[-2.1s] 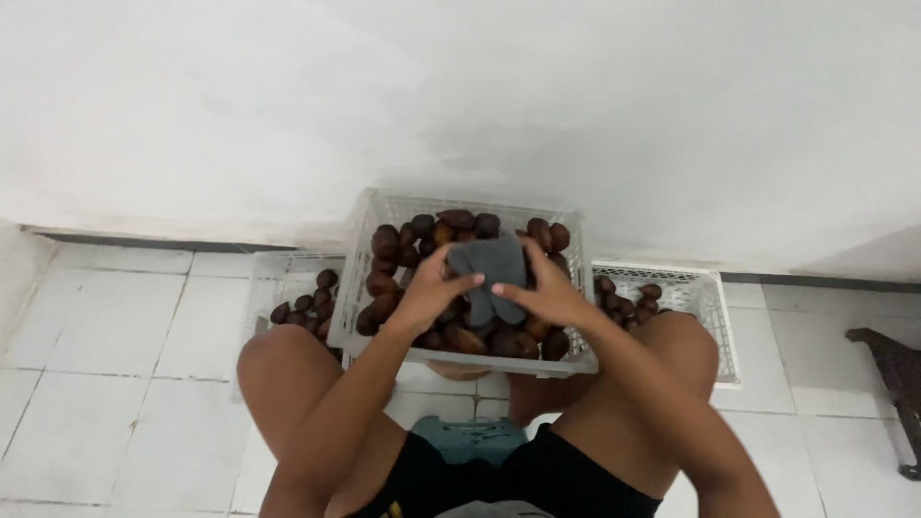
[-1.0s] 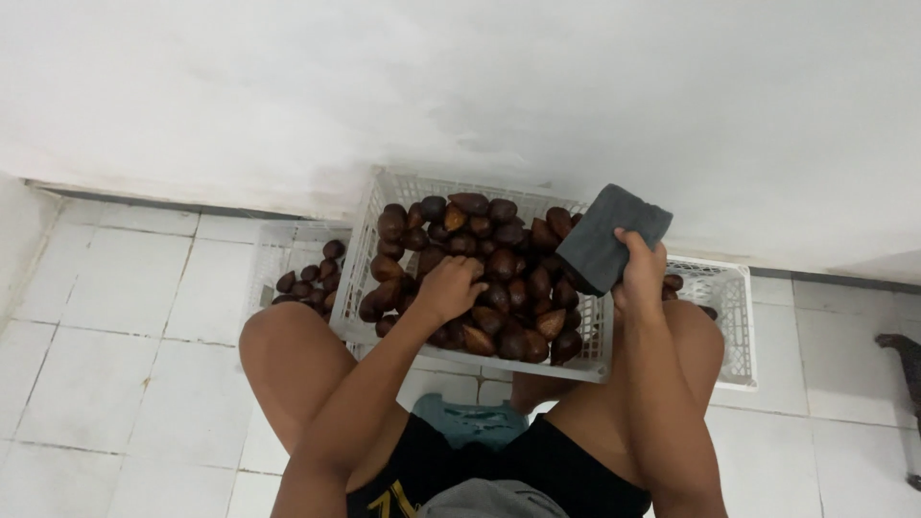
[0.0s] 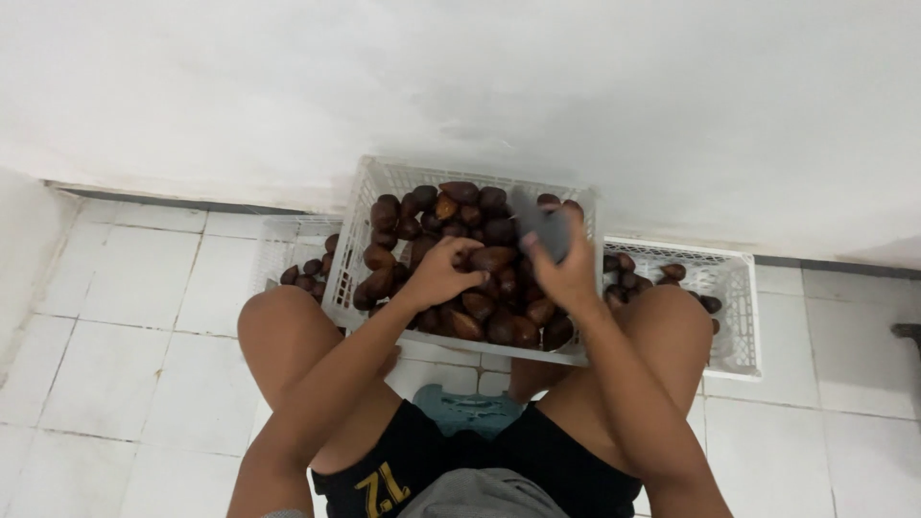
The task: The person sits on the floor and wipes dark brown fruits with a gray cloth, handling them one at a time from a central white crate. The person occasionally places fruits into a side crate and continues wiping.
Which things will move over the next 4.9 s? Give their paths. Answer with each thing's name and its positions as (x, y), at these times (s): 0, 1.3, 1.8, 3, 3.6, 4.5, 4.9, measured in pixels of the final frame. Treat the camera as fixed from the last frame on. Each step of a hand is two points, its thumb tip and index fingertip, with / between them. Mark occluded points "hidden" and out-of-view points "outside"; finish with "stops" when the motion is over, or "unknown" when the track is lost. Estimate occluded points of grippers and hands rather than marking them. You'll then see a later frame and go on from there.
gray cloth: (540, 226) (509, 246) (516, 249) (514, 263) (490, 266) (495, 265) (519, 251)
reddish-brown pointed fruit: (491, 259) (488, 276) (490, 286) (491, 280) (475, 286) (479, 290) (486, 274)
left hand: (485, 273)/(481, 246) (479, 263)/(495, 273) (491, 292)/(497, 281) (497, 291)/(499, 266) (492, 290)/(482, 285) (491, 298)/(481, 288) (493, 278)/(482, 268)
right hand: (527, 234)/(545, 211) (521, 238)/(524, 258) (516, 234)/(526, 253) (521, 231)/(508, 252) (481, 268)/(482, 266) (482, 256)/(493, 270) (528, 225)/(517, 243)

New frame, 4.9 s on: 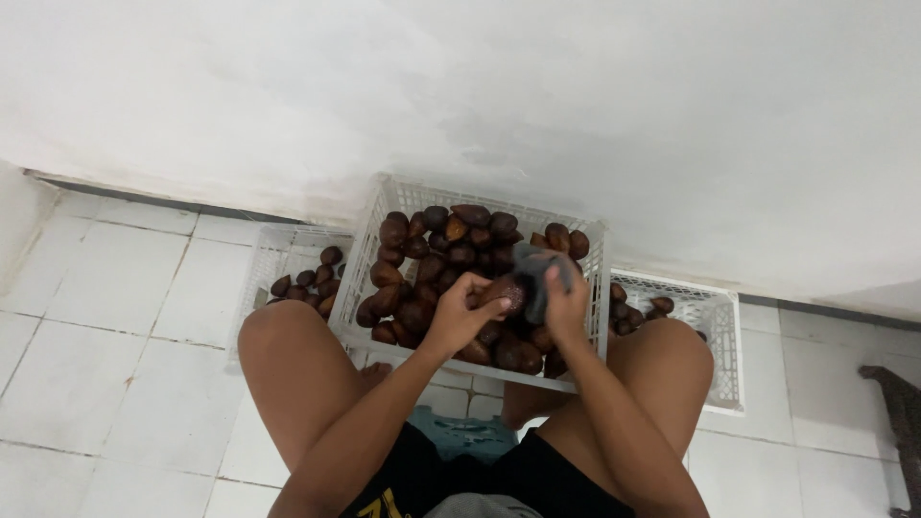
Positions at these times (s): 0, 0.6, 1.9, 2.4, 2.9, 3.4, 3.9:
gray cloth: (538, 276) (521, 277) (506, 293) (522, 287) (503, 299) (546, 281) (501, 299)
reddish-brown pointed fruit: (501, 296) (500, 307) (482, 306) (497, 314) (478, 307) (508, 311) (478, 314)
left hand: (509, 302)/(496, 291) (514, 318)/(505, 300) (500, 311)/(490, 299) (511, 323)/(498, 303) (497, 312)/(483, 297) (513, 323)/(502, 300) (500, 328)/(481, 311)
right hand: (552, 253)/(535, 269) (527, 257)/(528, 298) (489, 313)/(490, 275) (517, 268)/(520, 299) (484, 313)/(481, 282) (545, 252)/(546, 287) (480, 298)/(490, 296)

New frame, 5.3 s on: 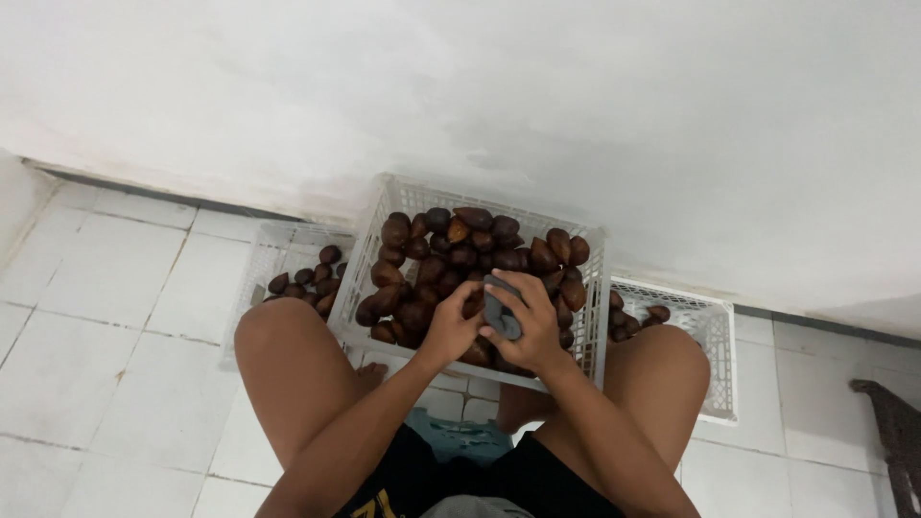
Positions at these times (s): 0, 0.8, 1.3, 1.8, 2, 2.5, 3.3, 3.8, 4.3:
gray cloth: (502, 307) (543, 285) (526, 282) (507, 296) (521, 283) (513, 294) (520, 288) (527, 298) (535, 295)
reddish-brown pointed fruit: (476, 307) (497, 300) (494, 310) (482, 313) (495, 318) (487, 318) (494, 313) (492, 299) (505, 316)
left hand: (497, 304)/(494, 285) (506, 307)/(496, 288) (506, 318)/(502, 293) (498, 321)/(489, 303) (509, 325)/(501, 300) (509, 326)/(495, 298) (507, 327)/(493, 297) (499, 306)/(487, 279) (507, 331)/(498, 300)
right hand: (478, 328)/(485, 284) (533, 286)/(531, 266) (523, 262)/(532, 297) (489, 295)/(500, 289) (514, 268)/(522, 296) (492, 287)/(504, 288) (515, 271)/(523, 303) (548, 258)/(529, 272) (522, 276)/(528, 310)

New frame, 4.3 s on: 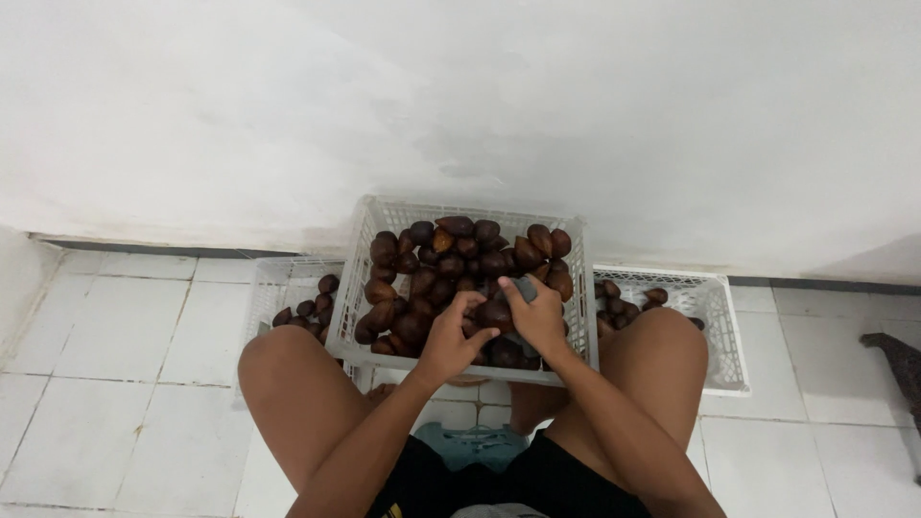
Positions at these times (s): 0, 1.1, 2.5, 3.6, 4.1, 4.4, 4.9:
gray cloth: (521, 291) (519, 309) (500, 302) (515, 309) (520, 306) (521, 300) (499, 302)
reddish-brown pointed fruit: (494, 314) (494, 334) (482, 324) (498, 295) (504, 303) (506, 316) (475, 311)
left hand: (497, 328)/(485, 300) (505, 354)/(494, 321) (500, 337)/(492, 312) (511, 305)/(498, 282) (511, 314)/(494, 292) (515, 329)/(497, 308) (492, 315)/(484, 309)
right hand: (506, 275)/(517, 306) (492, 303)/(506, 301) (480, 299)/(489, 297) (512, 261)/(536, 268) (538, 262)/(512, 273) (527, 271)/(518, 293) (477, 309)/(490, 285)

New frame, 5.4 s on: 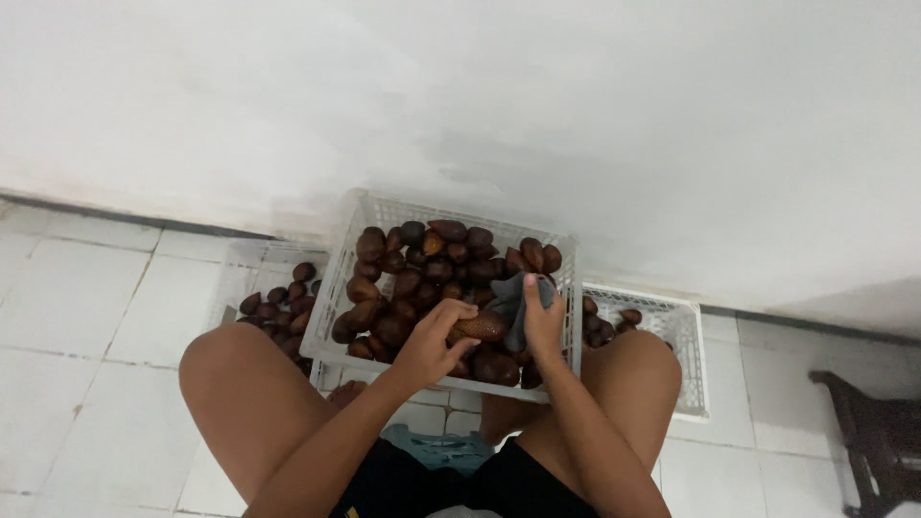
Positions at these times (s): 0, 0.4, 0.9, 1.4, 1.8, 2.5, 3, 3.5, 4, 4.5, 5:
gray cloth: (518, 302) (506, 314) (523, 315) (487, 314) (518, 293) (471, 326) (469, 334) (383, 341) (234, 319) (275, 320) (263, 286)
reddish-brown pointed fruit: (482, 327) (493, 321) (487, 319) (466, 308) (452, 300) (449, 332) (438, 328) (344, 325) (213, 273) hidden hidden
left hand: (478, 336)/(478, 316) (486, 330)/(492, 311) (484, 318)/(483, 304) (484, 319)/(471, 300) (444, 288)/(456, 279) (440, 301)/(454, 326) (436, 330)/(436, 301) (300, 325)/(305, 310) (104, 276)/(108, 273) (101, 263)/(93, 260) (117, 245)/(103, 241)
right hand: (533, 276)/(523, 296) (498, 267)/(513, 297) (505, 301)/(516, 311) (487, 296)/(483, 284) (526, 288)/(532, 284) (455, 341)/(460, 305) (443, 342)/(452, 296) (346, 336)/(355, 295) (219, 275)/(214, 284) (224, 274)/(256, 291) (240, 277)/(272, 288)

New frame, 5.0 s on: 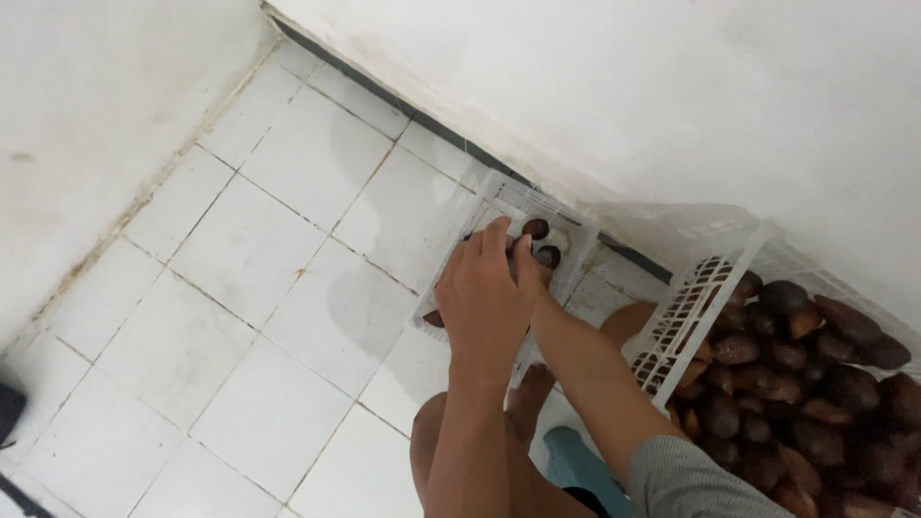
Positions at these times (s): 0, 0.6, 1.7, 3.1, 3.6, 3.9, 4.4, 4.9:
gray cloth: (528, 258) (529, 206) outside outside outside outside outside outside
dark brown fruit with orange tip: hidden hidden hidden (880, 480) outside outside outside outside
left hand: (526, 239)/(507, 224) (529, 243)/(521, 230) outside (894, 504)/(892, 461) outside outside outside outside
right hand: (492, 226)/(507, 243) (518, 191)/(557, 190) outside outside outside outside outside outside

